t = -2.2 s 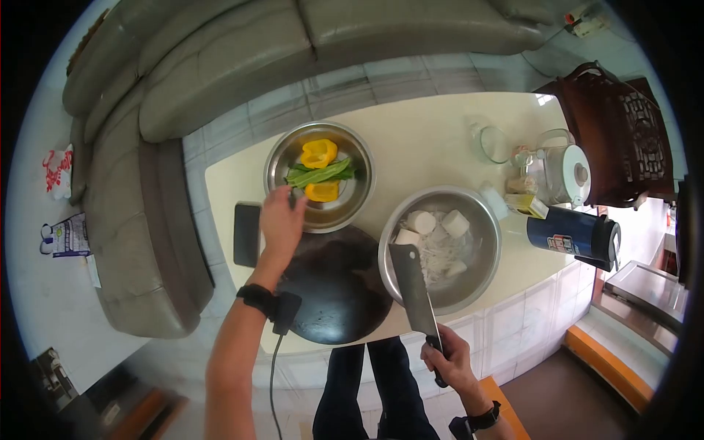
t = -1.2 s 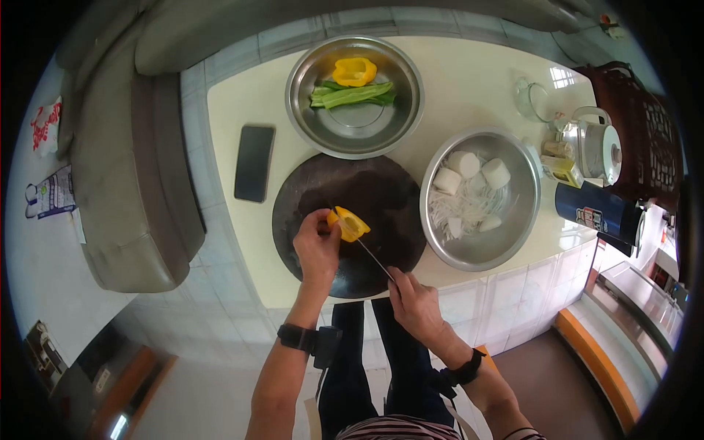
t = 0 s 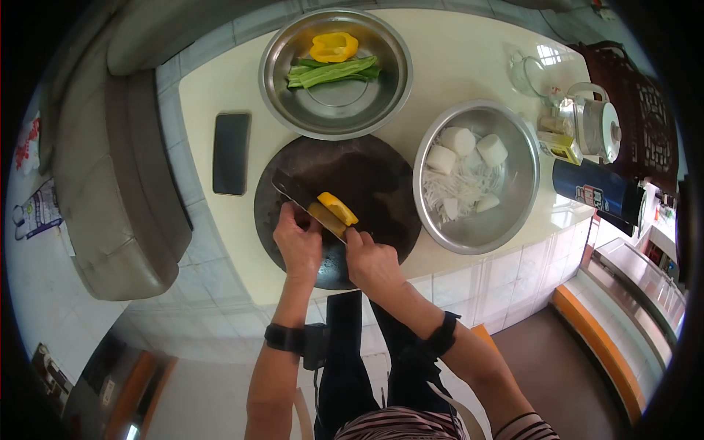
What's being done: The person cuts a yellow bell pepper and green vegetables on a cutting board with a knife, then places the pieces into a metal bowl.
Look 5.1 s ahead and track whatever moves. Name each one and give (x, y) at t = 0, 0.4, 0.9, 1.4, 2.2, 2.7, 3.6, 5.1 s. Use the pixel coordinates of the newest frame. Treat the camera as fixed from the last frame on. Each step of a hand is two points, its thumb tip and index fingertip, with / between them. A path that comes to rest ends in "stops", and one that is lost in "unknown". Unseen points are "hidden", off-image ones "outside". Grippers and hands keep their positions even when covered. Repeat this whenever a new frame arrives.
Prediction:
cleaver with black handle: (317, 212) (347, 228) (330, 233) (326, 242) (343, 236) (326, 249) (350, 254) (337, 263)
yellow bell pepper half: (333, 210) (306, 218) (310, 230) (306, 217) (307, 234) (312, 232) (314, 248) (319, 246)
left hand: (318, 211)/(306, 207) (304, 233)/(294, 224) (323, 248)/(317, 233) (315, 253)/(319, 243) (286, 260)/(298, 247) (286, 258)/(295, 249) (305, 263)/(303, 258) (305, 266)/(309, 255)
right hand: (354, 249)/(353, 239) (374, 260)/(376, 251) (369, 269)/(366, 250) (374, 273)/(364, 251) (378, 265)/(372, 249) (371, 271)/(363, 256) (385, 280)/(383, 268) (376, 287)/(372, 276)

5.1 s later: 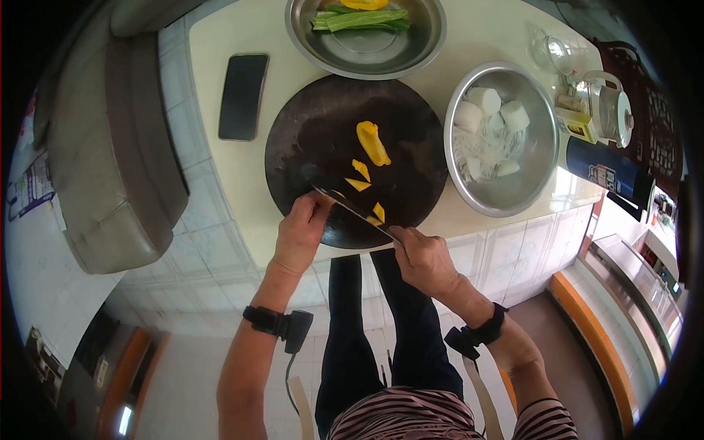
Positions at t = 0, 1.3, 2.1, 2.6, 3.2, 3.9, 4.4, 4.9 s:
cleaver with black handle: (357, 213) (352, 217) (434, 203) (367, 224) (355, 223) (337, 206) (366, 213) (358, 214)
yellow bell pepper half: (336, 197) (333, 195) (389, 195) stops
narrow yellow bell pepper slice: (373, 143) (373, 143) (372, 143) (318, 191) (323, 190) (305, 197) (336, 196) (337, 191)
left hand: (320, 218)/(326, 205) (297, 201)/(305, 183) (365, 138)/(367, 116) (309, 190)/(307, 174) (311, 186)/(304, 178) (301, 200)/(294, 186) (340, 210)/(332, 203) (341, 205)/(335, 202)
right hand: (400, 242)/(396, 230) (393, 254)/(391, 242) (440, 257)/(440, 250) (396, 265)/(398, 248) (385, 266)/(389, 248) (373, 251)/(374, 235) (389, 250)/(390, 238) (386, 252)/(388, 240)

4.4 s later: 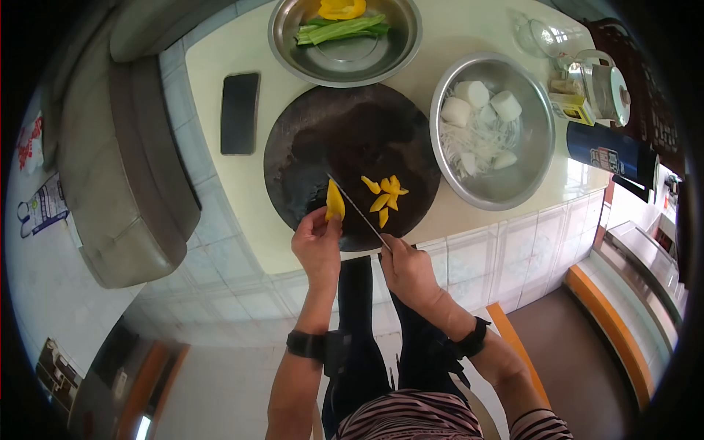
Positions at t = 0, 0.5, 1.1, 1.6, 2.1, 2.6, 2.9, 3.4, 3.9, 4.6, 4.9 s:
cleaver with black handle: (361, 216) (353, 217) (344, 214) (365, 211) (349, 226) (313, 208) (345, 214) (334, 227) (329, 220) (423, 210) (393, 208)
narrow yellow bell pepper slice: (334, 201) (335, 197) (335, 192) (320, 208) (322, 207) (314, 200) (319, 207) (318, 208) (315, 207) hidden hidden
left hand: (336, 214)/(329, 208) (337, 210)/(331, 207) (337, 214)/(331, 211) (309, 209)/(307, 197) (307, 208)/(304, 202) (307, 211)/(303, 205) (309, 206)/(306, 200) (310, 211)/(304, 207) (300, 212)/(295, 202) (359, 234)/(349, 176) (380, 224)/(371, 174)
right hand: (385, 250)/(386, 238) (383, 253)/(384, 241) (377, 254)/(379, 237) (389, 246)/(389, 236) (385, 255)/(382, 245) (355, 239)/(353, 235) (378, 248)/(378, 241) (372, 253)/(370, 245) (369, 254)/(368, 244) (432, 252)/(433, 252) (407, 249)/(406, 235)

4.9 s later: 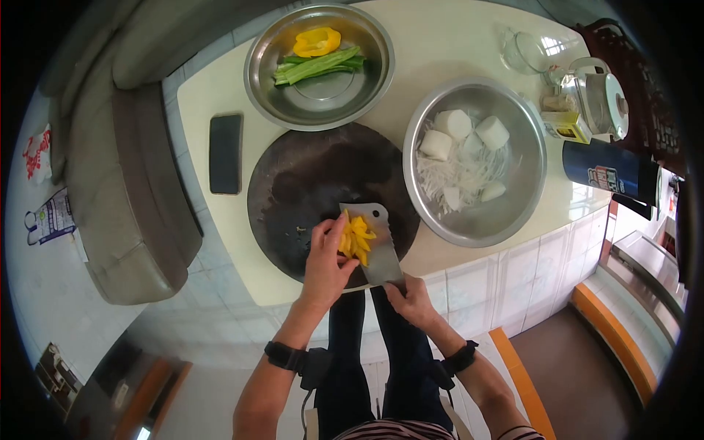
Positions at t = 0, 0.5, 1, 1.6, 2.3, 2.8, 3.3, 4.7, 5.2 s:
cleaver with black handle: (374, 246) (360, 196) (355, 100) (377, 119) (414, 146) (368, 240) (350, 252) (338, 265) (339, 258)
yellow bell pepper half: (355, 238) (340, 189) (324, 84) stops
yellow bell pepper half: (317, 42) (317, 42) (317, 42) (322, 42) (289, 45) (336, 229) (338, 228) (322, 241) (320, 242)
left hand: (359, 264)/(348, 216) (332, 214)/(329, 158) (334, 112)/(344, 73) (329, 49)/(318, 37) (283, 34)/(287, 47) (328, 257)/(333, 243) (326, 258)/(334, 240) (317, 244)/(304, 238) (316, 244)/(306, 239)
right hand: (388, 287)/(388, 272) (375, 254)/(376, 248) (348, 151)/(348, 163) (382, 184)/(380, 172) (426, 219)/(424, 222) (409, 286)/(406, 262) (397, 286)/(395, 268) (364, 309)/(367, 300) (357, 298)/(364, 298)

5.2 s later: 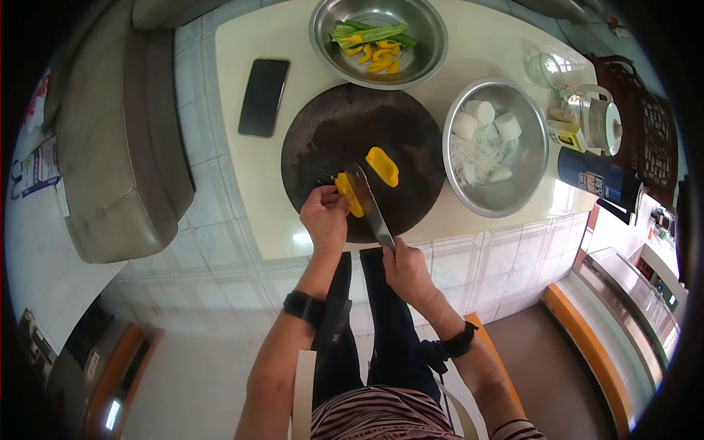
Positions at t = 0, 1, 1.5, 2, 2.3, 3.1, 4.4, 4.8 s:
cleaver with black handle: (372, 209) (386, 199) (382, 197) (354, 174) (389, 203) (390, 211) (376, 217) (378, 216)
yellow bell pepper half: (349, 195) (368, 183) (366, 174) (367, 168) (361, 195) (359, 193) (356, 202) (357, 203)
left hand: (347, 195)/(336, 190) (355, 215)/(353, 199) (369, 205)/(373, 189) (370, 203)/(375, 187) (349, 226)/(363, 211) (338, 215)/(350, 207) (346, 223)/(357, 211) (342, 220)/(349, 210)
right hand: (386, 248)/(391, 250) (400, 237)/(401, 232) (410, 239)/(410, 218) (388, 208)/(388, 200) (421, 240)/(420, 231) (434, 234)/(430, 223) (405, 250)/(406, 243) (418, 245)/(417, 237)

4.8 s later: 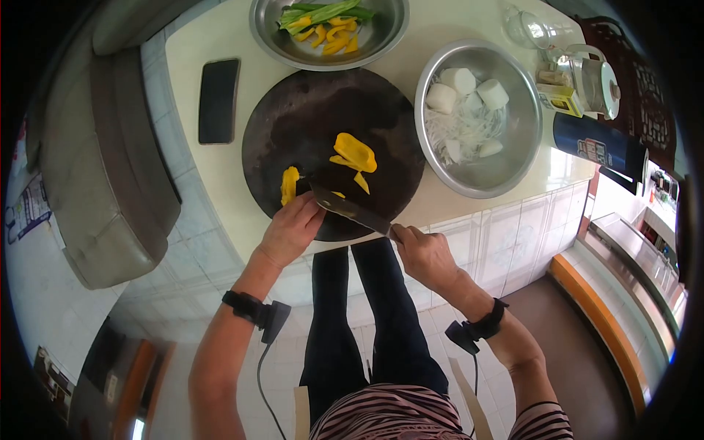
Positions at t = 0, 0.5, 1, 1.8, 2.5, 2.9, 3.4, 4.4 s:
cleaver with black handle: (353, 211) (355, 216) (350, 211) (356, 218) (328, 207) (406, 185) (376, 203) (352, 211)
yellow bell pepper half: (329, 200) (333, 198) (343, 197) (339, 202) (339, 200) (366, 179) stops
broad yellow bell pepper slice: (355, 152) (355, 152) (355, 152) (355, 152) (355, 152) (357, 152) (321, 168) (326, 195)
left hand: (315, 220)/(321, 208) (311, 221)/(317, 213) (324, 216)/(330, 203) (328, 221)/(336, 206) (326, 219)/(334, 207) (345, 154)/(355, 137) (317, 181)/(307, 171) (321, 197)/(317, 192)
right hand: (401, 238)/(399, 230) (401, 238)/(397, 228) (389, 243)/(389, 237) (389, 253)/(390, 247) (372, 245)/(372, 234) (424, 243)/(424, 234) (406, 252)/(408, 245) (392, 249)/(392, 228)

